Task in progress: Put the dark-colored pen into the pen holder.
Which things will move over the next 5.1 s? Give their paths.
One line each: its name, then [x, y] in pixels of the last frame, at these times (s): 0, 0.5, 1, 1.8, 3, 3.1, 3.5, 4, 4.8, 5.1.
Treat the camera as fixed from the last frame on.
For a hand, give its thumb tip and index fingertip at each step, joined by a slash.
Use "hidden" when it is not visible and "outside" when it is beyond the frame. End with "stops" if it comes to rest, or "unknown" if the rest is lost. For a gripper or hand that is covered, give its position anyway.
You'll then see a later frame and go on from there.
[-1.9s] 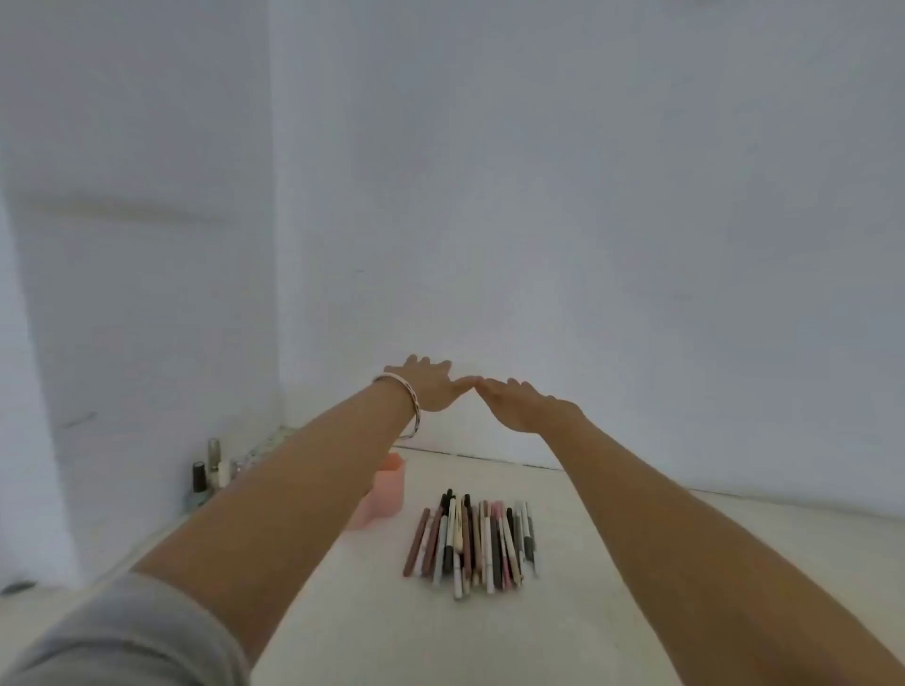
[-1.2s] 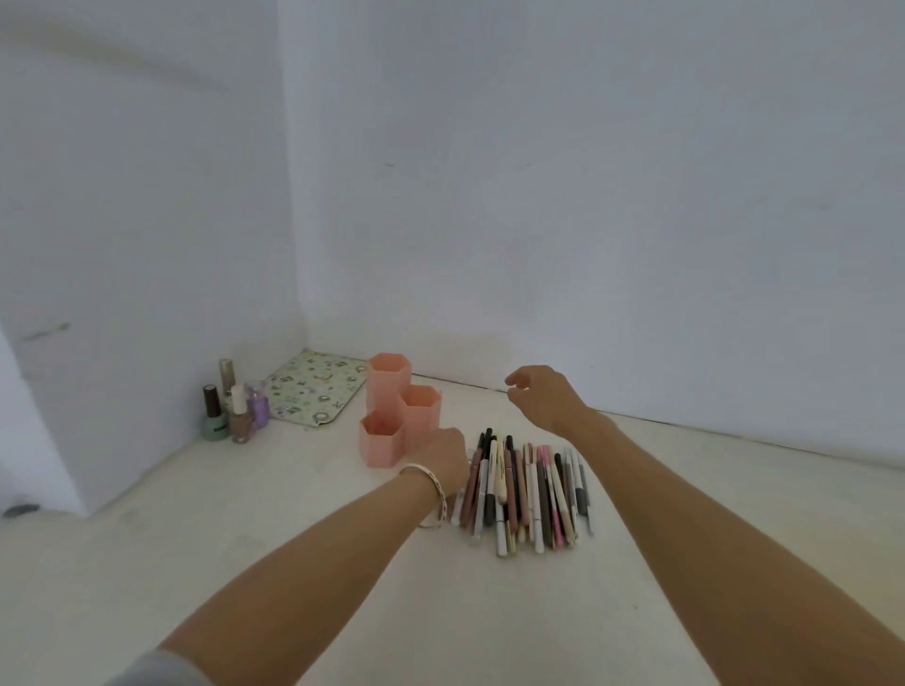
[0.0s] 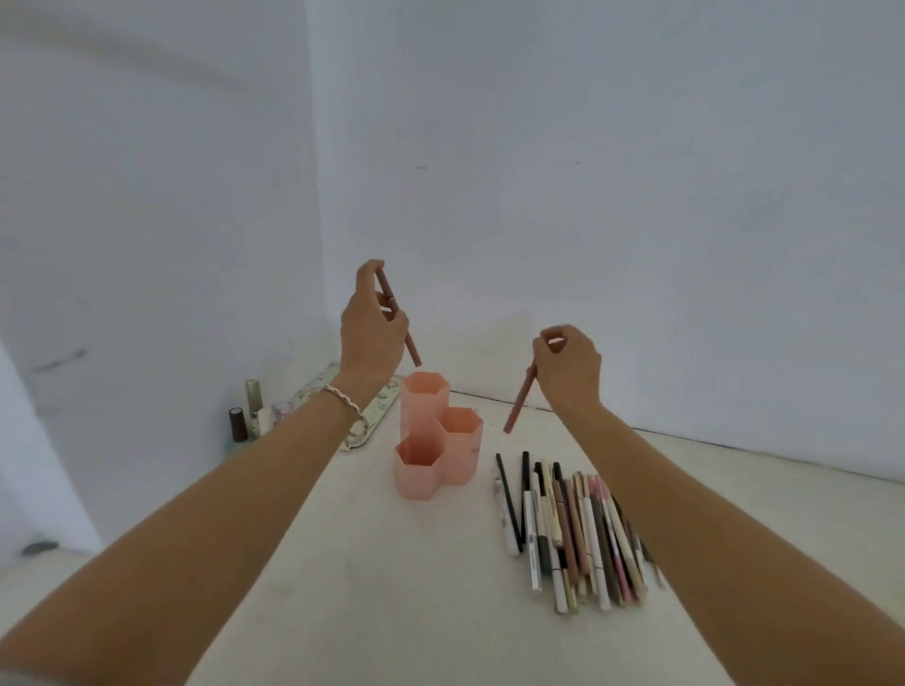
reddish-brown makeup pencil: [397, 315] [419, 384] [419, 384] [419, 384] [419, 384] [419, 384] [419, 384] [419, 384] hidden hidden
reddish-brown makeup pencil: [526, 389] [453, 350] hidden hidden hidden hidden hidden hidden hidden hidden
thick white pen: [505, 515] [505, 515] [506, 525] [499, 383] hidden hidden hidden hidden hidden hidden
thin black pencil: [509, 501] [509, 501] [509, 501] [517, 513] [447, 369] stops
silver-white pen: [532, 540] [532, 540] [532, 540] [532, 540] [532, 540] [532, 540] [526, 546] [526, 467] [418, 366] hidden
cream-yellow makeup brush: [552, 506] [552, 506] [552, 506] [552, 506] [552, 506] [552, 506] [552, 506] [547, 508] [529, 358] [458, 341]
left hand: [395, 314]/[384, 264] [364, 321]/[373, 304] [496, 455]/[501, 462] [501, 353]/[486, 325] [432, 329]/[441, 315] [480, 377]/[491, 375] [521, 482]/[523, 481] [526, 403]/[516, 393] [422, 326]/[416, 323] [370, 331]/[379, 314]
right hand: [545, 341]/[542, 338] [481, 314]/[483, 309] [533, 344]/[522, 334] [516, 468]/[514, 462] [494, 341]/[481, 314] [527, 334]/[517, 306] [576, 381]/[561, 370] [539, 463]/[551, 459] [548, 338]/[565, 310] [467, 325]/[475, 299]

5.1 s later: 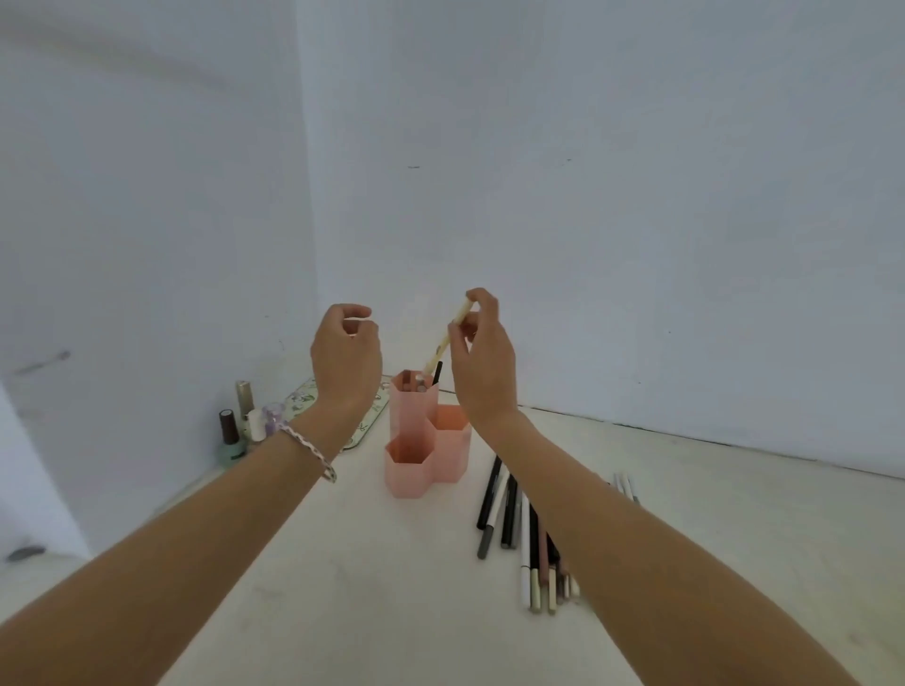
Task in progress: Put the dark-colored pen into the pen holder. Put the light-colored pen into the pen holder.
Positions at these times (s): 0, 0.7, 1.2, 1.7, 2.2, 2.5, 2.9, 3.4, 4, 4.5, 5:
cream-yellow makeup brush: [448, 339] [425, 373] [425, 373] [425, 373] [425, 373] [425, 373] [425, 373] [425, 373] hidden hidden hidden
black makeup pen: [489, 492] [491, 522] [505, 443] [454, 380] [367, 308] [407, 379] [413, 376] [419, 372] hidden hidden hidden
black makeup pen: [509, 509] [509, 509] [509, 509] [497, 508] [518, 360] [495, 324] [432, 347] [434, 374] stops
white pen with dark gray cap: [492, 519] [492, 519] [492, 519] [492, 519] [492, 519] [492, 519] [492, 519] [485, 447] [475, 331] [388, 333] hidden
gray makeup pencil: [520, 509] [520, 509] [520, 509] [520, 509] [520, 509] [520, 509] [520, 509] [520, 509] [522, 514] [505, 320] [428, 355]
left hand: [359, 331]/[369, 313] [490, 476]/[490, 474] [501, 445]/[498, 444] [464, 385]/[428, 305] [368, 304]/[334, 254] [402, 356]/[407, 343] [358, 326]/[365, 300] [461, 489]/[459, 484] [481, 338]/[455, 260] [391, 338]/[373, 281] [369, 339]/[380, 314]
right hand: [457, 323]/[466, 297] [566, 375]/[550, 363] [543, 409]/[530, 402] [500, 482]/[502, 477] [522, 348]/[550, 301] [503, 317]/[539, 272] [434, 350]/[433, 308] [551, 349]/[541, 324] [522, 468]/[521, 453] [538, 293]/[543, 275] [441, 337]/[436, 324]

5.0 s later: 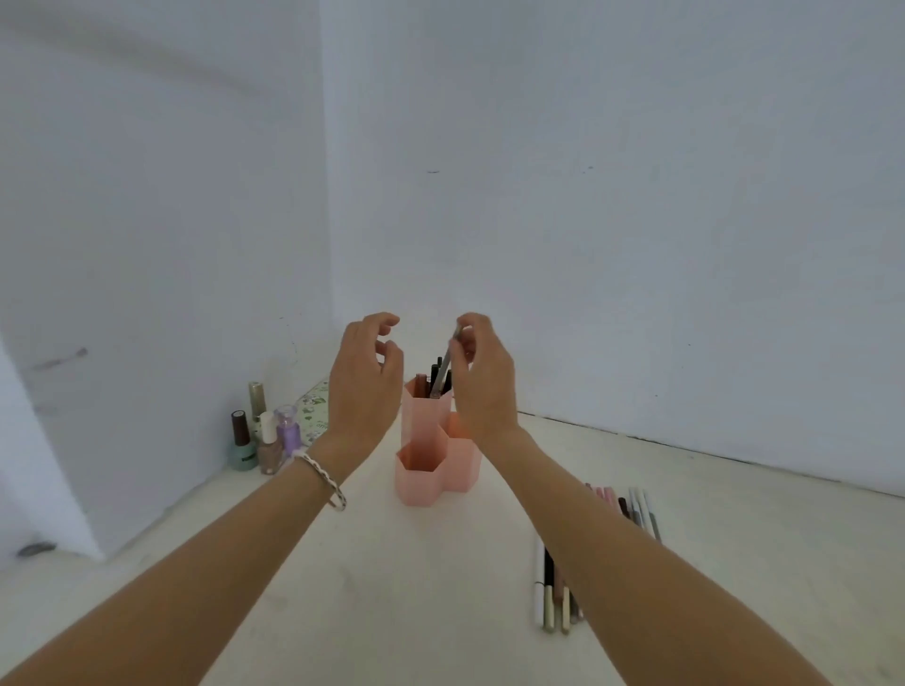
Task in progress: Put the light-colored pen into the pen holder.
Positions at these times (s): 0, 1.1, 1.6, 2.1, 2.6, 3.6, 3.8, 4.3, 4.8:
white makeup pen: [539, 579] [556, 510] [550, 492] [408, 331] hidden hidden hidden hidden hidden
thin white brush with gray grip: hidden [658, 548] [650, 541] [555, 350] [441, 354] hidden hidden hidden hidden
black pen with gold cap: [549, 581] [549, 581] [549, 581] [549, 581] [549, 581] [547, 554] [563, 482] [550, 449] [415, 338]
white pen with dark gray cap: hidden hidden hidden [684, 544] [684, 544] [684, 544] [724, 550] [690, 498] [547, 371]
left hand: [385, 343]/[396, 318] [559, 472]/[547, 445] [553, 455]/[538, 432] [409, 321]/[402, 296] [371, 344]/[387, 335] [550, 529]/[526, 487] [557, 456]/[537, 403] [543, 418]/[531, 368] [415, 336]/[407, 295]
right hand: [457, 343]/[452, 330] [677, 492]/[675, 497] [651, 515]/[656, 512] [571, 325]/[599, 288] [436, 349]/[436, 324] [722, 494]/[710, 483] [712, 520]/[705, 515] [682, 485]/[686, 478] [543, 371]/[541, 353]

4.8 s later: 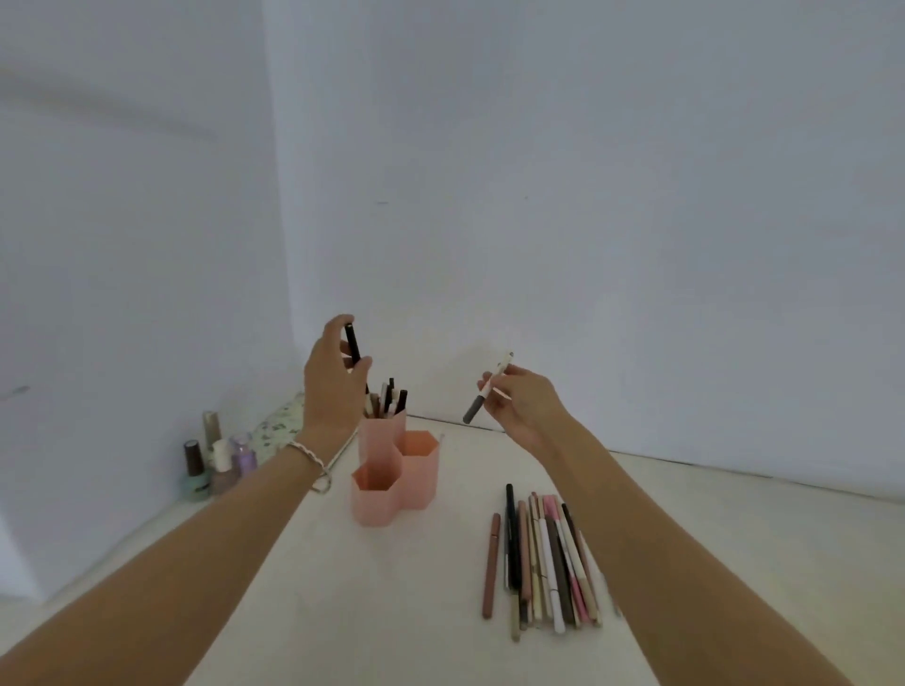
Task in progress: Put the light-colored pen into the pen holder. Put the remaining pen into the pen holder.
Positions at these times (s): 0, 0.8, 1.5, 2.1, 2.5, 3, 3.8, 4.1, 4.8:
dusty-rose makeup pencil: [491, 566] [491, 566] [511, 451] [353, 361] hidden hidden hidden hidden hidden
slim white brush: [668, 580] [668, 580] [593, 475] [523, 376] [426, 364] hidden hidden hidden hidden
long black makeup pen: [512, 536] [512, 536] [512, 536] [512, 536] [512, 536] [512, 536] [502, 434] [463, 366] [371, 389]
thin silver brush with gray grip: [603, 553] [603, 553] [603, 553] [603, 553] [603, 553] [603, 553] [603, 553] [611, 514] [409, 348]
left hand: [365, 359]/[356, 320] [414, 421]/[422, 418] [516, 441]/[505, 374] [355, 364]/[336, 311] [340, 377]/[346, 356] [401, 413]/[408, 406] [501, 442]/[481, 399] [466, 378]/[432, 306] [346, 369]/[350, 344]
right hand: [488, 387]/[487, 370] [450, 381]/[446, 356] [671, 508]/[666, 494] [530, 354]/[535, 315] [447, 345]/[456, 315] [438, 380]/[433, 359] [601, 514]/[600, 506] [596, 483]/[603, 448] [425, 338]/[441, 296]

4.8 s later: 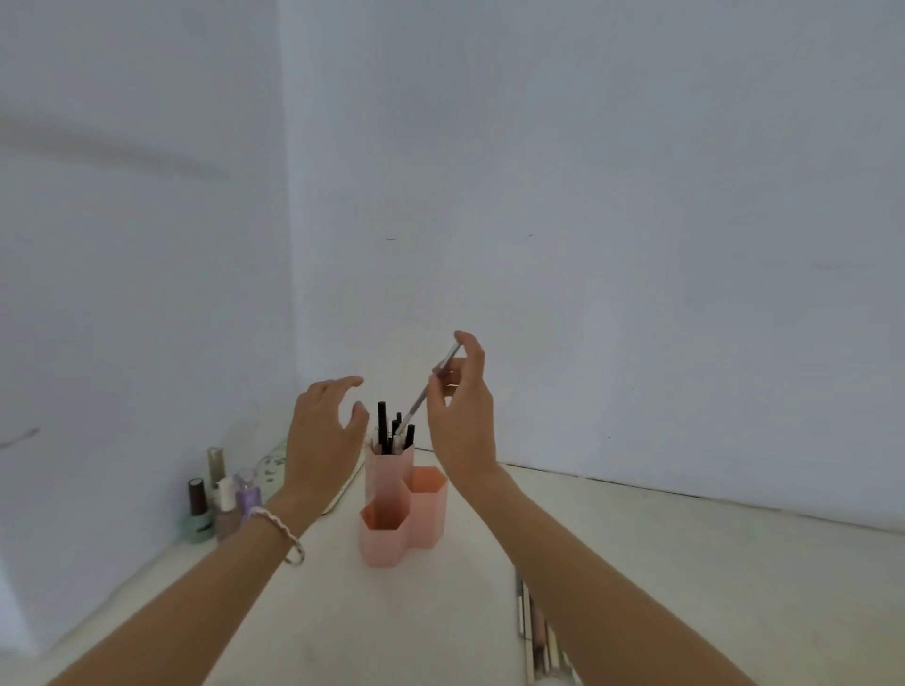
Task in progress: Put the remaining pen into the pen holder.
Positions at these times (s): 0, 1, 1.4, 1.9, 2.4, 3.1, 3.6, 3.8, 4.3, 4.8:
thin silver brush with gray grip: [520, 598] [525, 594] [531, 507] [474, 454] [361, 379] hidden hidden hidden hidden hidden
rose-brown pencil with silver tip: [596, 604] [596, 604] [596, 604] [604, 607] [502, 434] [408, 414] hidden hidden hidden hidden
gold makeup pencil: [524, 624] [524, 624] [524, 624] [524, 624] [524, 624] [524, 624] [524, 624] [524, 624] [526, 633] [523, 583]
left hand: [356, 405]/[361, 380] [525, 557]/[515, 565] [520, 512]/[518, 514] [474, 452]/[468, 447] [373, 392]/[335, 328] [330, 391]/[333, 370] [494, 519]/[489, 520] [532, 557]/[511, 563] [526, 579]/[512, 573] [518, 551]/[515, 547]
right hand: [436, 375]/[453, 334] [629, 481]/[609, 472] [601, 569]/[611, 569] [578, 555]/[595, 563] [510, 400]/[526, 379] [407, 398]/[414, 378] [558, 426]/[545, 403] [636, 457]/[617, 441] [681, 523]/[661, 506] [698, 527]/[681, 511]

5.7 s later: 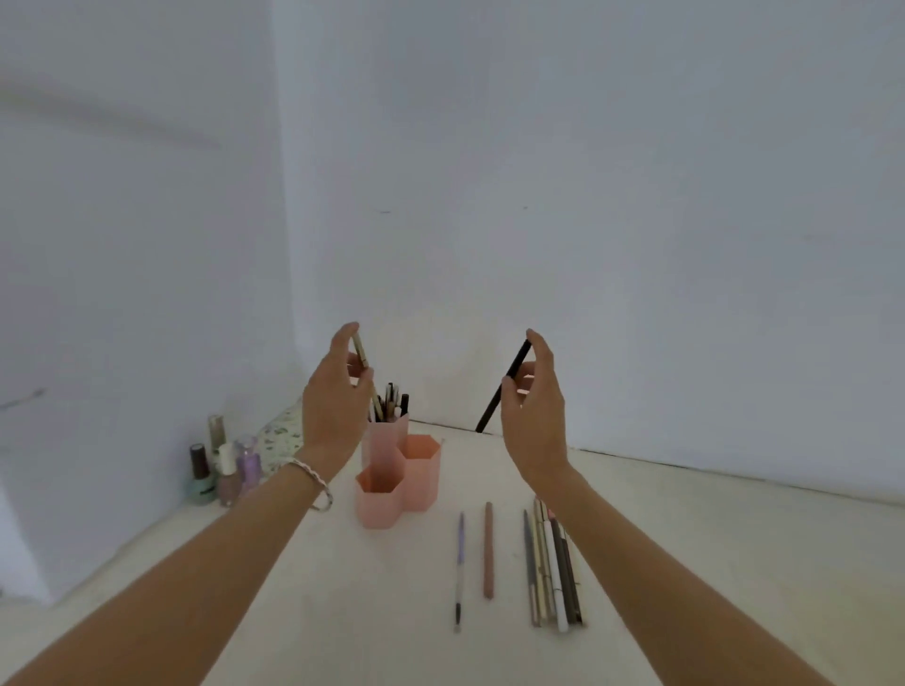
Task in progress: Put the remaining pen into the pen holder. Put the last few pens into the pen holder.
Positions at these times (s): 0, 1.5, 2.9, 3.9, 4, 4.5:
thin lilac-handled brush: [460, 570] [503, 452] [431, 385] [431, 426] stops
beige and white pen: [575, 554] [575, 554] [543, 415] [449, 426] stops
dusty-pink makeup pencil: [488, 550] [488, 550] [488, 550] [488, 550] [488, 550] [542, 474]
left hand: [368, 368]/[365, 333] [508, 440]/[493, 377] [430, 364]/[417, 328] [485, 481]/[478, 468] [497, 521]/[487, 502] [528, 455]/[517, 390]
right hand: [512, 378]/[528, 330] [634, 500]/[629, 508] [562, 384]/[572, 355] [529, 383]/[524, 364] [559, 394]/[552, 377] [576, 519]/[577, 533]

